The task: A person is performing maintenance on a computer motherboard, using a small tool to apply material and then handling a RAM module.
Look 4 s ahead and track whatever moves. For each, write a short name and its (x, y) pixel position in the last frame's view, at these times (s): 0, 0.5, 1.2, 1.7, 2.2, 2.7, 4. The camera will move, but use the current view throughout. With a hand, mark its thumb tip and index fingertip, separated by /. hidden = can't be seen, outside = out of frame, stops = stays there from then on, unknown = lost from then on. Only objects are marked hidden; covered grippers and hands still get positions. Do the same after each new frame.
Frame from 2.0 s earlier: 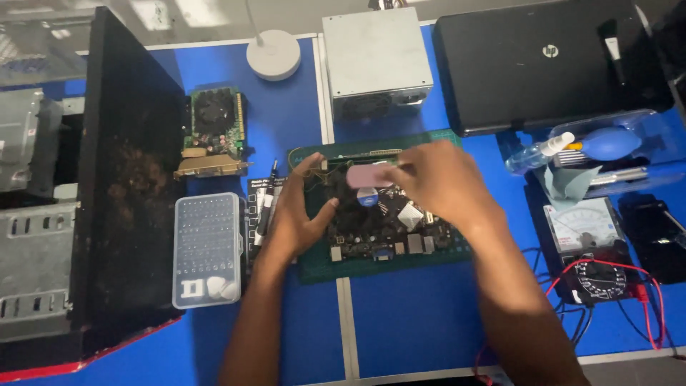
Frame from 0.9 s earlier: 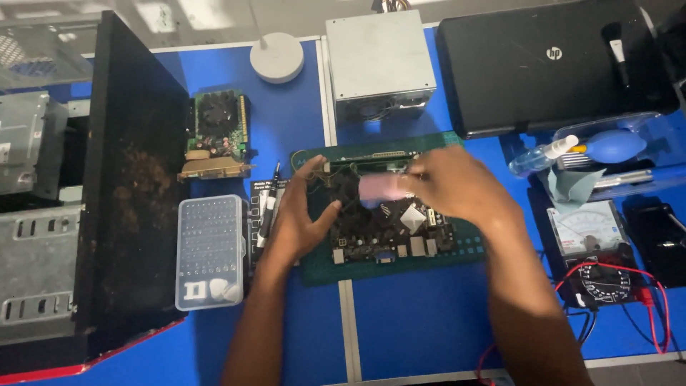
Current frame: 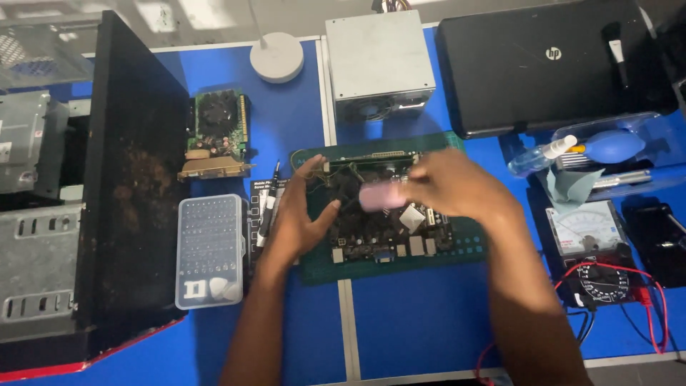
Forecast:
pink cleaning brush: (397, 194) (403, 189) (395, 190) (398, 201) (392, 183) (379, 190) (404, 179)
right hand: (393, 195)/(412, 200) (404, 179)/(417, 196) (388, 186)/(413, 182) (397, 194)/(419, 199) (386, 181)/(412, 184) (384, 186)/(406, 201) (394, 174)/(421, 184)

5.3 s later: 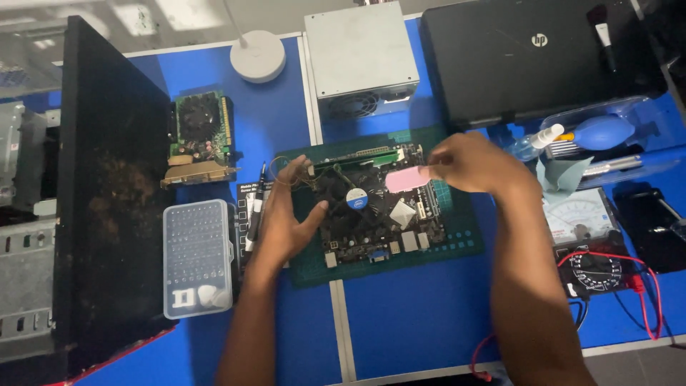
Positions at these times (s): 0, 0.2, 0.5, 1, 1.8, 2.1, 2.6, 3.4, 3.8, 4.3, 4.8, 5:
pink cleaning brush: (422, 176) (421, 176) (425, 165) (419, 177) (424, 162) (428, 168) (436, 163) (411, 150) (391, 154) (410, 150) (359, 158) (350, 160)
right hand: (426, 172)/(428, 178) (425, 172)/(427, 176) (430, 162)/(437, 167) (425, 171)/(434, 176) (428, 160)/(435, 164) (431, 166)/(444, 176) (444, 161)/(449, 167) (416, 150)/(426, 161) (394, 148)/(402, 157) (410, 153)/(425, 152) (371, 157)/(376, 155) (361, 161)/(363, 161)

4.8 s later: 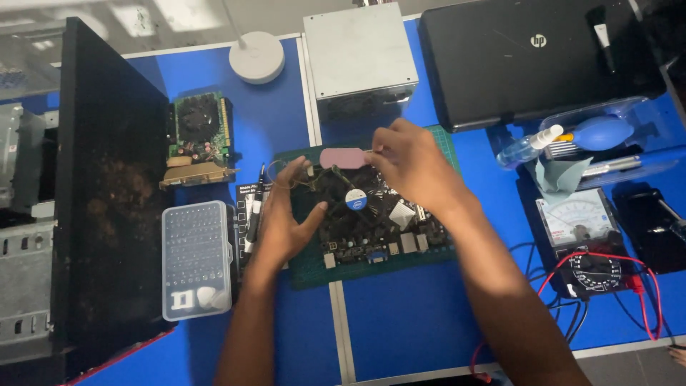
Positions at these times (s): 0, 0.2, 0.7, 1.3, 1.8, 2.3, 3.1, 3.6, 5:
pink cleaning brush: (359, 159) (350, 160) (412, 147) (418, 142) (382, 147) (421, 140) (427, 145) (440, 151) (437, 161)
right hand: (370, 158)/(376, 156) (361, 162)/(363, 162) (424, 147)/(426, 149) (433, 140)/(427, 151) (395, 142)/(395, 159) (428, 138)/(433, 149) (441, 152)/(430, 146) (447, 154)/(445, 153) (447, 168)/(433, 153)

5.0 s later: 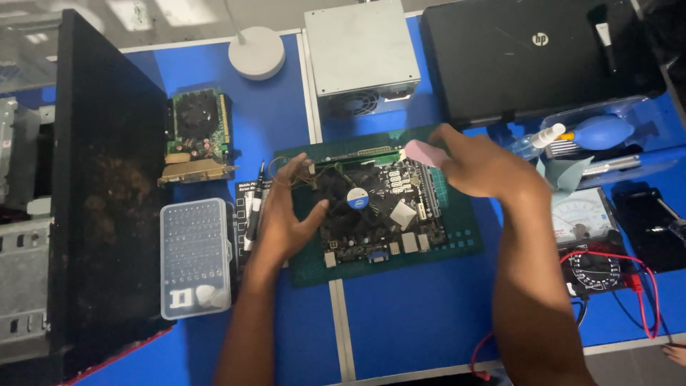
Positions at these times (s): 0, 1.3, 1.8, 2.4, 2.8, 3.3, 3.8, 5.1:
pink cleaning brush: (437, 159) (436, 158) (419, 172) (433, 152) (419, 166) (409, 152) (409, 152) (420, 147)
right hand: (448, 166)/(434, 151) (451, 161)/(435, 139) (428, 193)/(420, 189) (441, 165)/(447, 164) (429, 177)/(431, 177) (411, 170)/(418, 165) (405, 177)/(417, 160) (416, 182)/(411, 147)

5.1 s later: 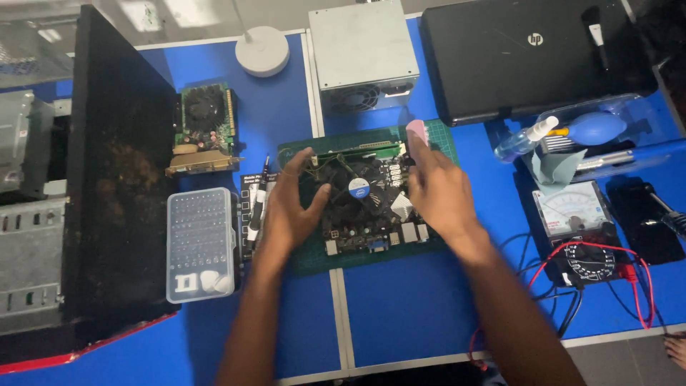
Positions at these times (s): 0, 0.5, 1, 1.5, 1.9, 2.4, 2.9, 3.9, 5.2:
pink cleaning brush: (420, 139) (416, 153) (424, 163) (429, 165) (425, 174) (419, 176) (419, 177) (420, 174) (415, 178)
right hand: (416, 174)/(411, 139) (411, 166)/(412, 136) (423, 176)/(417, 148) (426, 181)/(422, 153) (430, 190)/(417, 163) (429, 195)/(409, 167) (430, 196)/(412, 173) (428, 192)/(414, 164) (427, 195)/(411, 173)

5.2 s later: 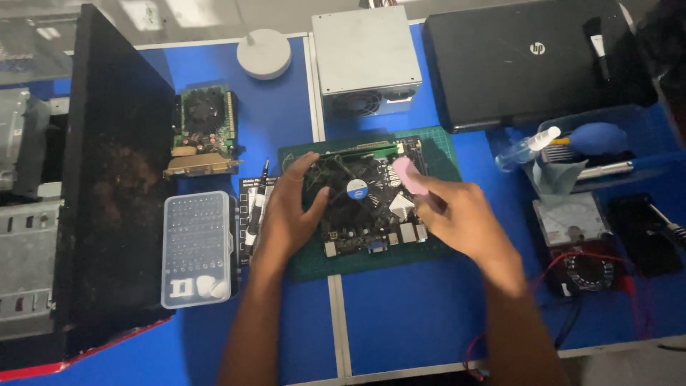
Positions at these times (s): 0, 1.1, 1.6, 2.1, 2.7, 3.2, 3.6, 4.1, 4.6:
pink cleaning brush: (416, 184) (423, 176) (422, 182) (421, 187) (416, 188) (417, 193) (418, 192) (420, 207) (418, 206)
left hand: (325, 189)/(318, 153) (326, 189)/(319, 153) (325, 188)/(317, 152) (325, 188)/(318, 154) (322, 187)/(301, 146) (321, 189)/(315, 164) (307, 186)/(297, 162) (303, 172)/(313, 158) (318, 178)/(316, 159)
right hand: (427, 202)/(412, 179) (429, 190)/(424, 168) (422, 179)/(445, 197) (412, 190)/(442, 195) (409, 187)/(437, 195) (411, 193)/(435, 193) (413, 180)/(429, 187) (406, 144)/(413, 147) (404, 144)/(408, 150)

